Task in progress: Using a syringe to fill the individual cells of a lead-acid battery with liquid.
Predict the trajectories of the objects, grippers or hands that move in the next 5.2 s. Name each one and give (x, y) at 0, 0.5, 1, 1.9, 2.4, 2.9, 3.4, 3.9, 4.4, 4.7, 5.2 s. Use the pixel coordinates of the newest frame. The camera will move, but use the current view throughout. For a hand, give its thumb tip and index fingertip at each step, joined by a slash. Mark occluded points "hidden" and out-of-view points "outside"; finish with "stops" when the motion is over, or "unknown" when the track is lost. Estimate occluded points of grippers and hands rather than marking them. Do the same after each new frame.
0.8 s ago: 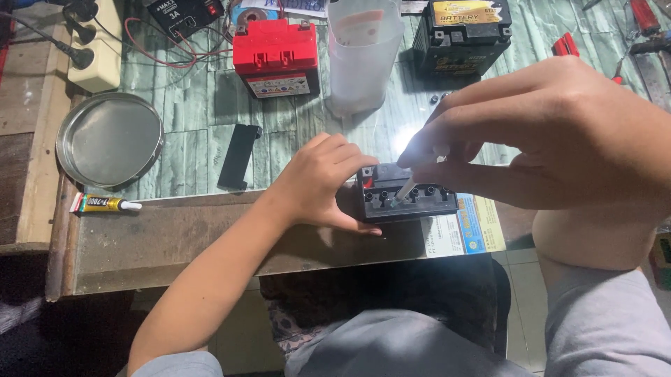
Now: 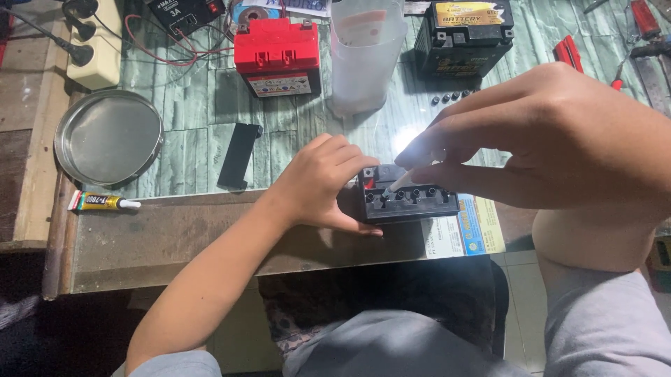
left hand: (379, 238)/(376, 169) (380, 238)/(376, 168) (380, 237)/(375, 168) (380, 238)/(376, 168) (380, 236)/(375, 168) (379, 237)/(376, 167) (380, 237)/(376, 167) (379, 238)/(376, 167) (388, 207)/(387, 192) (388, 203)/(390, 189) (389, 196)/(391, 188)
right hand: (424, 184)/(408, 168) (421, 183)/(414, 177) (418, 182)/(406, 172) (410, 178)/(399, 168) (420, 161)/(407, 157) (409, 176)/(398, 168) (405, 191)/(391, 186) (406, 197)/(423, 199) (398, 191)/(472, 182) (399, 191)/(404, 180) (404, 176)/(436, 159)

